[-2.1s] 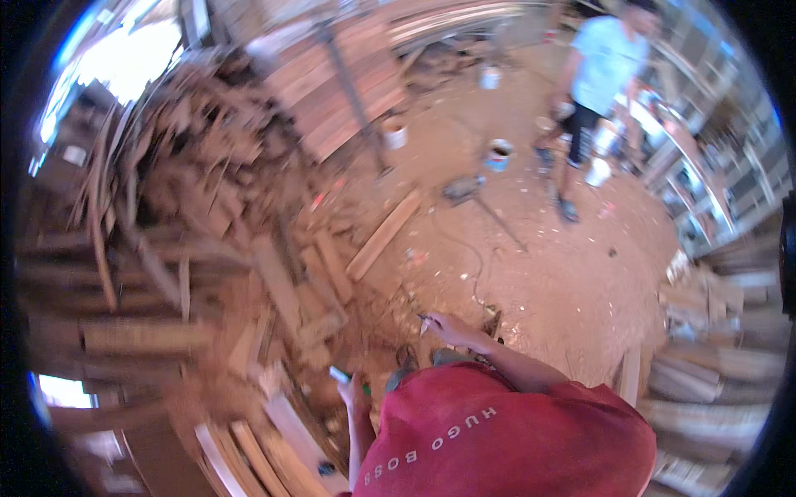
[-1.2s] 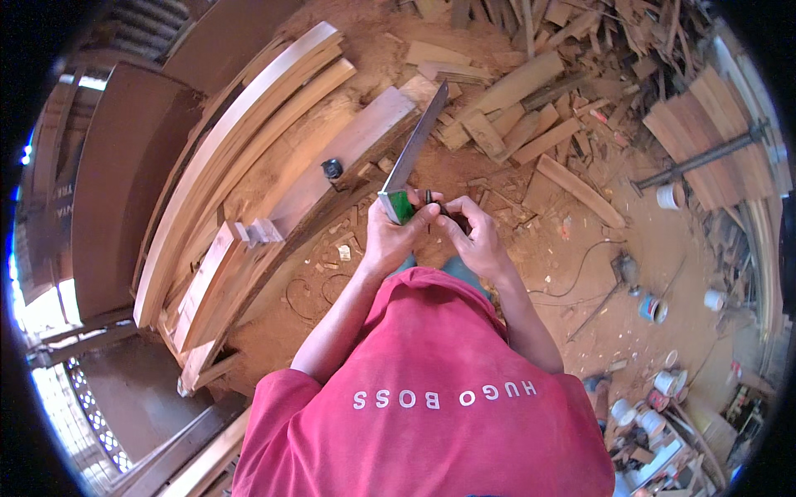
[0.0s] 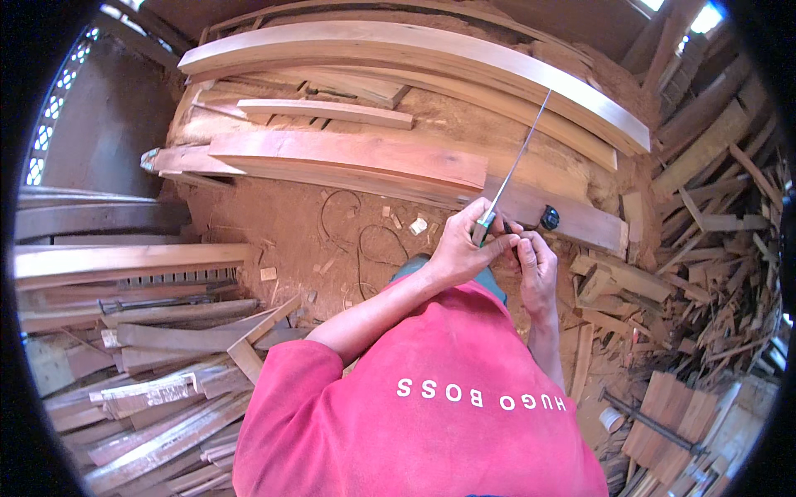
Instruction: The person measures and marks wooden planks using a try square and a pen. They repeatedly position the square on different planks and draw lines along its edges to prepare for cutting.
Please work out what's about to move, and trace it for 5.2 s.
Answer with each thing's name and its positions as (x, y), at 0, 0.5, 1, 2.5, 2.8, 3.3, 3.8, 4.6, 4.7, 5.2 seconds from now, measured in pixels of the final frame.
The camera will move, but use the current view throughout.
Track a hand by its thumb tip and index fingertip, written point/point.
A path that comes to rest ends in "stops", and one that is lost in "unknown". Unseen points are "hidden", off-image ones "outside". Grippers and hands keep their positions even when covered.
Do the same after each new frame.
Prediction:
try square with green handle and steel blade: (500, 193) (467, 153) (439, 112) (431, 158) stops
black pen: (514, 234) (555, 212) (585, 196) (469, 184) (459, 184) (456, 183) stops
left hand: (514, 239)/(498, 229) (482, 190)/(469, 184) (414, 121)/(392, 110) (419, 156)/(431, 134) stops
right hand: (520, 238)/(508, 244) (550, 192)/(544, 215) (580, 191)/(568, 184) (488, 186)/(468, 179) (448, 171)/(456, 170) (443, 170)/(453, 168) stops

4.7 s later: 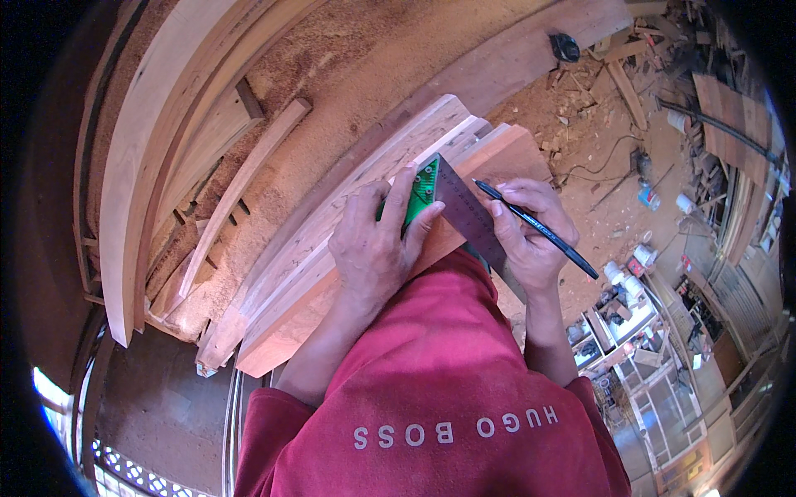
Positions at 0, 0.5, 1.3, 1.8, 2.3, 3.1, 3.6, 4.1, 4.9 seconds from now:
try square with green handle and steel blade: (456, 199) (458, 199) (457, 200) (457, 202) (457, 204) (486, 184) stops
black pen: (536, 225) (534, 227) (529, 225) (556, 259) (568, 156) (604, 205) (580, 207) (574, 208) (569, 208)
left hand: (436, 210)/(408, 166) (436, 211)/(410, 167) (435, 211)/(407, 168) (436, 210)/(406, 169) (436, 210)/(409, 170) (465, 191)/(438, 146) stops
right hand: (491, 205)/(504, 194) (488, 207)/(501, 196) (485, 203)/(495, 195) (520, 245)/(525, 238) (507, 139)/(511, 122) (565, 182)/(575, 170) (536, 186)/(546, 174) (526, 188)/(538, 178) (521, 188)/(533, 176)

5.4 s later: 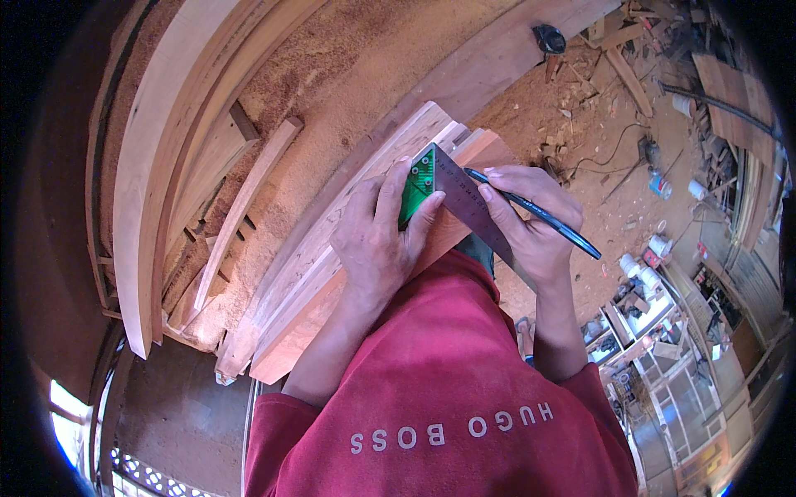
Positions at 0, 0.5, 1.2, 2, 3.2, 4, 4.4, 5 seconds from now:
try square with green handle and steel blade: (455, 189) (456, 190) (218, 188) (346, 436) (275, 364) stops
black pen: (535, 209) (560, 237) (667, 276) (368, 300) (236, 323) (247, 330) (245, 334) (242, 335)
left hand: (438, 198)/(404, 158) (437, 197)/(404, 161) (233, 225)/(238, 200) (356, 432)/(357, 424) (276, 347)/(255, 359) (266, 343)/(253, 348) (261, 346)/(252, 348) (258, 347)/(252, 349)
right hand: (485, 190)/(493, 179) (519, 226)/(526, 218) (614, 238)/(625, 192) (366, 316)/(357, 309) (263, 342)/(257, 327) (265, 350)/(265, 340) stops

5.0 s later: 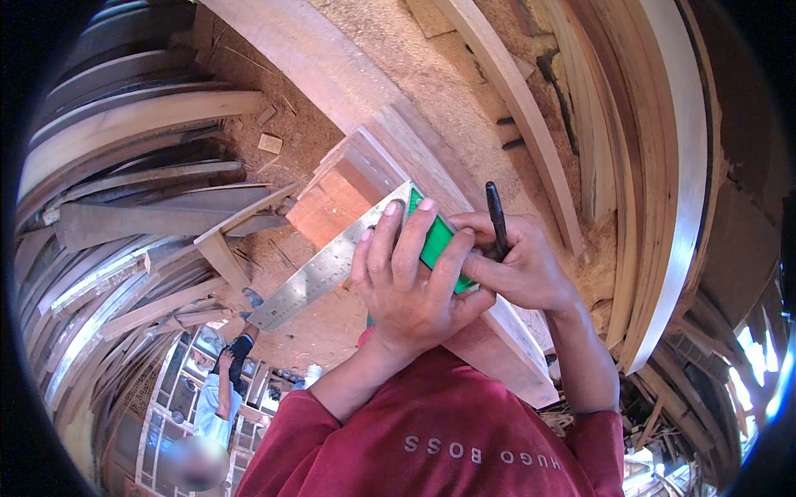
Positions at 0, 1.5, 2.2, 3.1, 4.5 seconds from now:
try square with green handle and steel blade: (354, 236) (335, 259) (331, 258) (350, 242) (325, 218)
black pen: (498, 220) (355, 182) (314, 195) (495, 224) (477, 192)
left hand: (489, 276)/(465, 233) (490, 277)/(454, 225) (487, 276)/(461, 233) (478, 275)/(462, 237) (463, 251)/(437, 206)
right hand: (457, 261)/(442, 229) (309, 239)/(335, 213) (288, 241)/(308, 211) (468, 262)/(454, 236) (437, 234)/(419, 201)

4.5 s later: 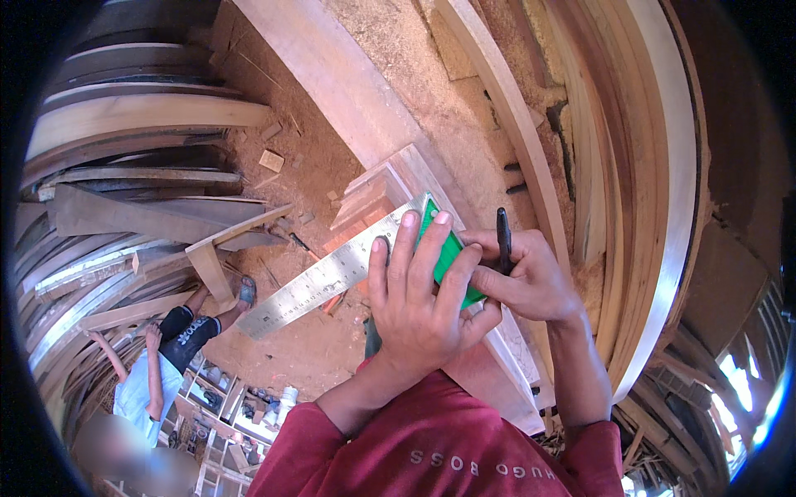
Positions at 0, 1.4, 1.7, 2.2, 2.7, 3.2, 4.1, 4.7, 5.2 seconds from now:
try square with green handle and steel blade: (361, 252) (332, 274) (338, 268) (332, 266) (357, 239) (361, 223) (455, 401) (346, 400) (207, 290)
black pen: (504, 241) (339, 211) (367, 201) (347, 201) (545, 95) (514, 179) (466, 326) (425, 416) (246, 313)
left hand: (485, 292)/(469, 251) (496, 303)/(471, 253) (493, 295)/(468, 253) (490, 299)/(466, 250) (487, 288)/(462, 238) (494, 301)/(453, 251) (390, 401)/(372, 399) (315, 393)/(283, 385) (250, 316)/(247, 306)
right hand: (467, 276)/(450, 245) (303, 255)/(332, 230) (312, 242)/(335, 225) (300, 237)/(326, 218) (501, 103)/(500, 122) (493, 207)/(477, 186) (531, 403)/(517, 382) (408, 417)/(403, 397) (252, 324)/(252, 301)

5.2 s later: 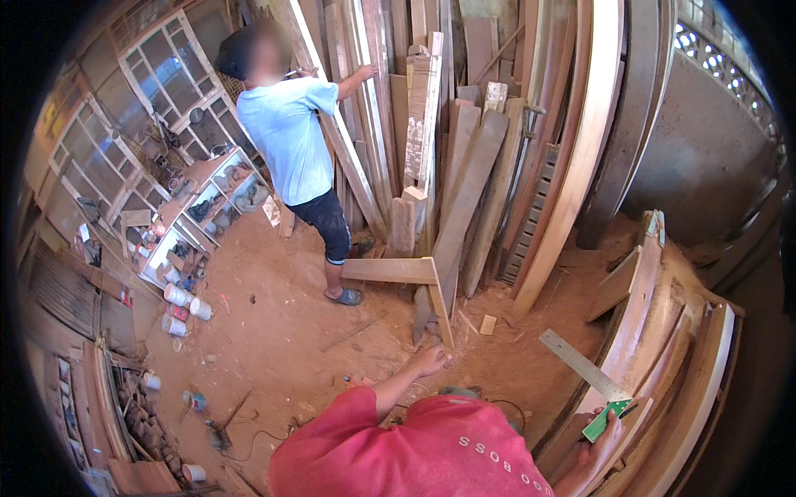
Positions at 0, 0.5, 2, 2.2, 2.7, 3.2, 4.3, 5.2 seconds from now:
try square with green handle and steel blade: (598, 380) (628, 342) (645, 331) (645, 332) (647, 331) (647, 332) (646, 329) (648, 325)
left hand: (452, 358)/(445, 349) (435, 375)/(430, 376) (478, 347)/(473, 349) (483, 345)/(478, 348) (483, 350)/(476, 353) stops
right hand: (614, 411)/(611, 406) (633, 357)/(633, 354) (649, 333)/(647, 336) (650, 336)/(647, 339) (654, 335)/(651, 338) (654, 337)/(651, 338) (651, 333)/(647, 336) (653, 325)/(651, 330)

